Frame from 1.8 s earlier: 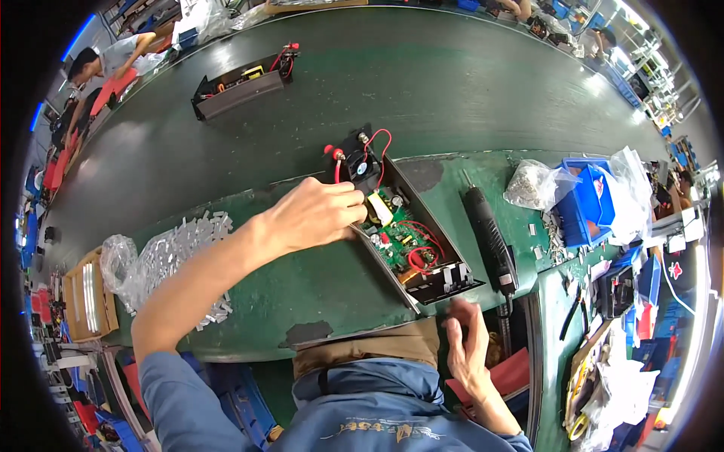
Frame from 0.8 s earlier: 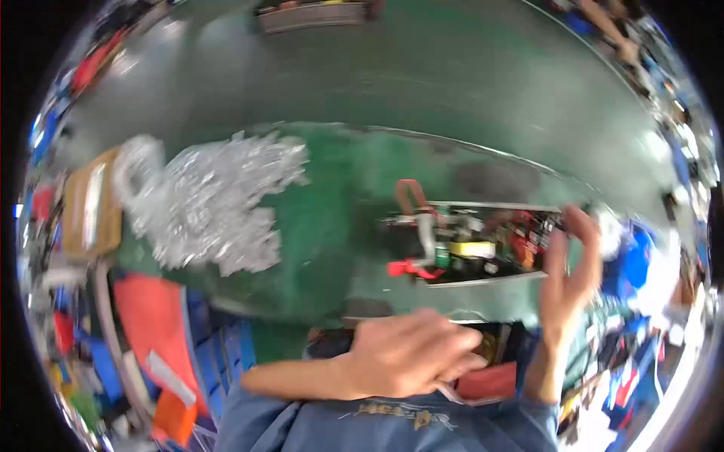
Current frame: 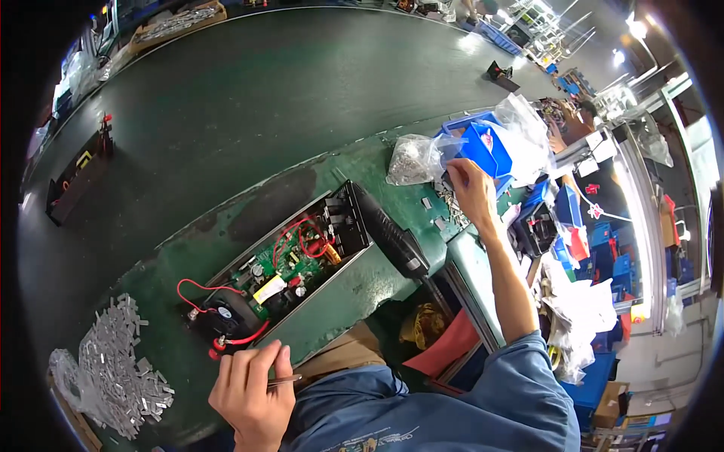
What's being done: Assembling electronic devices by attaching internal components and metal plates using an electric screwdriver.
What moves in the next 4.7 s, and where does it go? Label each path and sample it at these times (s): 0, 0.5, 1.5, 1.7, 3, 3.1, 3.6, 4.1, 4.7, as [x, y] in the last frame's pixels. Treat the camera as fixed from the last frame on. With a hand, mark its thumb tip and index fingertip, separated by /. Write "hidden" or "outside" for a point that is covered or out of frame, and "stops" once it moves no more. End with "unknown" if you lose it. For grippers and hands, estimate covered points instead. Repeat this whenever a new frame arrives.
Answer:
black electric screwdriver: [387, 232] [387, 232] [387, 232] [387, 232] [387, 232] [387, 232] [402, 304] [343, 373] [343, 369]
metal tweezers: [283, 380] [245, 383] [230, 339] [248, 330] [246, 326] [260, 324] [266, 331] [259, 333] [258, 332]
left hand: [277, 354]/[271, 354] [219, 371]/[254, 352] [253, 333]/[239, 316] [265, 326]/[260, 309] [265, 321]/[260, 312] [271, 319]/[266, 312] [275, 319]/[272, 311] [270, 318]/[266, 311] [267, 322]/[265, 315]
right hand: [449, 170]/[449, 164] [434, 164]/[433, 160] [446, 165]/[446, 159] [362, 272]/[361, 265] [405, 244]/[407, 227] [414, 236]/[422, 216] [402, 346]/[407, 326] [376, 390]/[358, 379] [378, 374]/[353, 386]

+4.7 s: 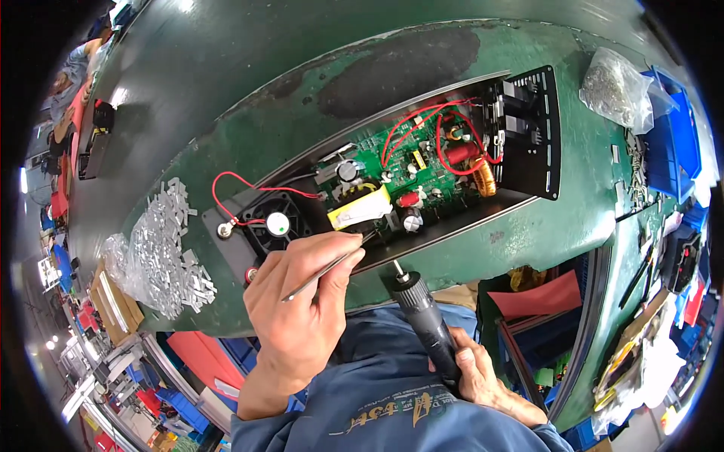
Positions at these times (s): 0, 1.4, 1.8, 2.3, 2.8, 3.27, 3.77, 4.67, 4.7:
black electric screwdriver: [428, 324] [430, 325] [428, 327] [432, 327] [429, 329] [429, 328] [427, 327] [448, 328] [461, 327]
metal tweezers: [326, 269] [321, 274] [377, 279] [378, 306] [368, 354] [325, 264] [331, 285] [334, 287] [334, 301]
left hand: [346, 254]/[344, 246] [346, 261]/[340, 249] [348, 290]/[355, 253] [349, 284]/[367, 250] [365, 310]/[354, 254] [348, 263]/[341, 241] [359, 270]/[349, 249] [358, 265]/[352, 252] [363, 274]/[355, 261]
right hand: [462, 352]/[428, 336] [472, 347]/[420, 337] [473, 340]/[421, 341] [459, 325]/[400, 338] [462, 344]/[420, 335] [471, 346]/[423, 344] [470, 346]/[423, 348] [482, 343]/[439, 340] [494, 340]/[452, 336]

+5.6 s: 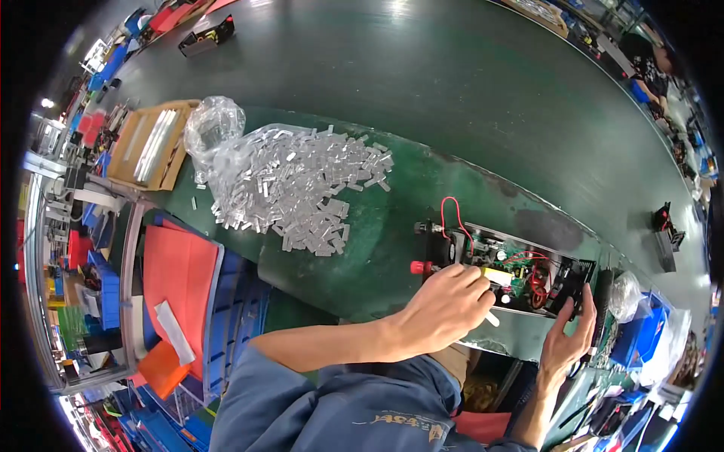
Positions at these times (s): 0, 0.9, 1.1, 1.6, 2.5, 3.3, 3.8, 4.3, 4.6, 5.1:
open black inverter chassis with circuit board: [515, 271] [500, 266] stops
black electric screwdriver: [603, 311] [603, 311] [603, 311] [603, 311] [603, 311] [470, 379] [478, 370] [475, 379] stops
metal tweezers: [486, 314] [455, 353] [446, 363] [490, 308] [493, 294] [497, 301] [499, 297] [496, 303] [496, 306] [502, 321]
small metal plate: hidden [392, 210] [433, 251] [508, 330] [526, 311] [522, 298] [523, 297] [522, 298] [522, 300] hidden
left hand: [473, 313]/[474, 306] [378, 217]/[377, 214] [459, 333]/[463, 334] [508, 294]/[498, 310] [500, 301]/[503, 288] [502, 300]/[513, 295] [504, 299]/[515, 293] [503, 303]/[513, 296] [504, 305]/[514, 300] [489, 318]/[510, 300]
right hand: [570, 301]/[586, 283] [537, 352]/[549, 340] [462, 351]/[483, 331] [512, 335]/[513, 322] [578, 351]/[592, 345] [435, 409]/[451, 400] [470, 399]/[452, 390] [492, 393]/[437, 392] [494, 394]/[438, 389] [486, 396]/[440, 387]

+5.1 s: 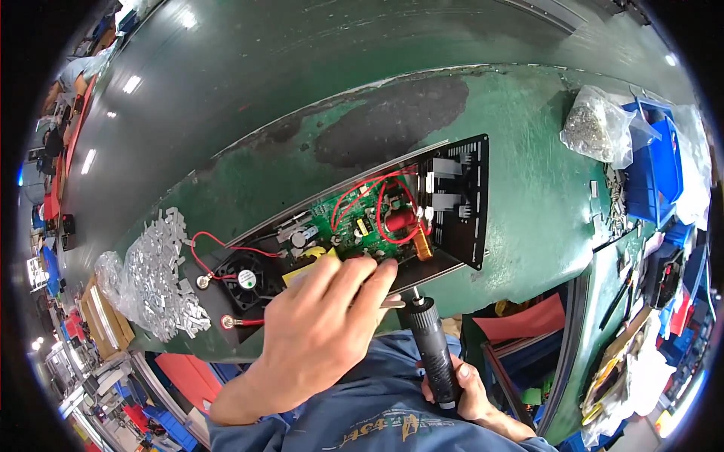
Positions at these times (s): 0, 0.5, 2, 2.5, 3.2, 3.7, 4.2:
black electric screwdriver: [433, 350] [434, 349] hidden hidden [544, 207] [544, 207] [483, 333]
metal tweezers: [390, 303] [400, 314] hidden hidden [299, 289] [323, 292] [329, 307]
small metal plate: hidden hidden hidden hidden [406, 299] [388, 286] [378, 270]
left hand: [373, 307]/[383, 270] [370, 304]/[378, 272] [220, 302]/[204, 295] [238, 350]/[272, 322] [317, 307]/[321, 276] [346, 296]/[332, 286] [349, 292]/[343, 284]
right hand: [461, 367]/[417, 362] [464, 363]/[420, 367] [384, 274]/[391, 212] [427, 266]/[420, 242] [431, 291]/[419, 270] [562, 252]/[583, 232] [453, 375]/[468, 352]

